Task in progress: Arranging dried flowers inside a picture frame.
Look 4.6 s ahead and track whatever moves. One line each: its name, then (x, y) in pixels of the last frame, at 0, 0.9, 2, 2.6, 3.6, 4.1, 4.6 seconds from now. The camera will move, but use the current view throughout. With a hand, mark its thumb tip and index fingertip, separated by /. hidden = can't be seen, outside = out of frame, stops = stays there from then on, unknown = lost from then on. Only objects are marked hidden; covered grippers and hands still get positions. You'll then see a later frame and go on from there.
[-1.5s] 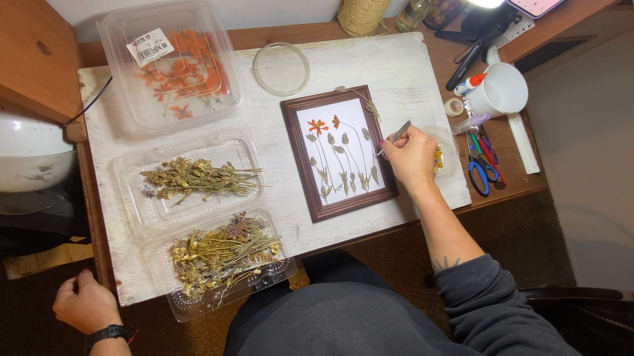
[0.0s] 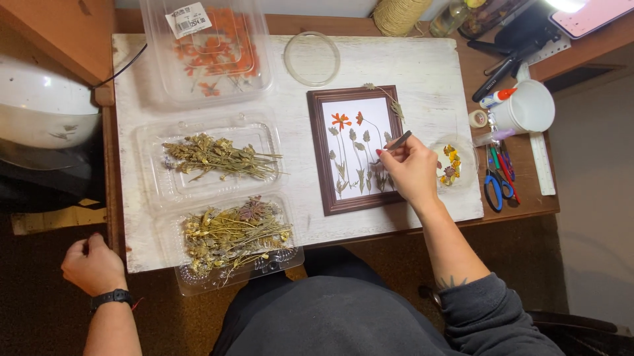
metal tweezers: (393, 146) (378, 151) (383, 153) (367, 160) (355, 160) (356, 160) (362, 156)
right hand: (383, 151)/(390, 148) (367, 155)/(377, 157) (369, 157)/(379, 157) (354, 166)/(363, 164) (346, 167)/(355, 167) (346, 168)/(354, 167) (350, 163)/(360, 166)

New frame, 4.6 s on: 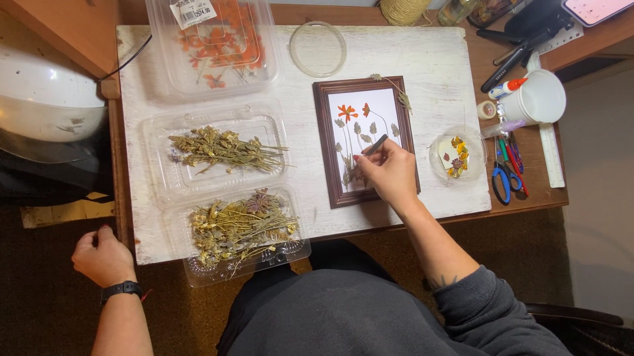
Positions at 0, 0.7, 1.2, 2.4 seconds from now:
metal tweezers: (371, 149) (381, 149) (416, 151) (427, 149)
left hand: (103, 229)/(106, 231) (101, 227)/(102, 230) (276, 205)/(291, 204) (387, 195)/(390, 195)
right hand: (358, 157)/(368, 159) (367, 153)/(372, 153) (417, 152)/(417, 148) (418, 155)/(417, 147)

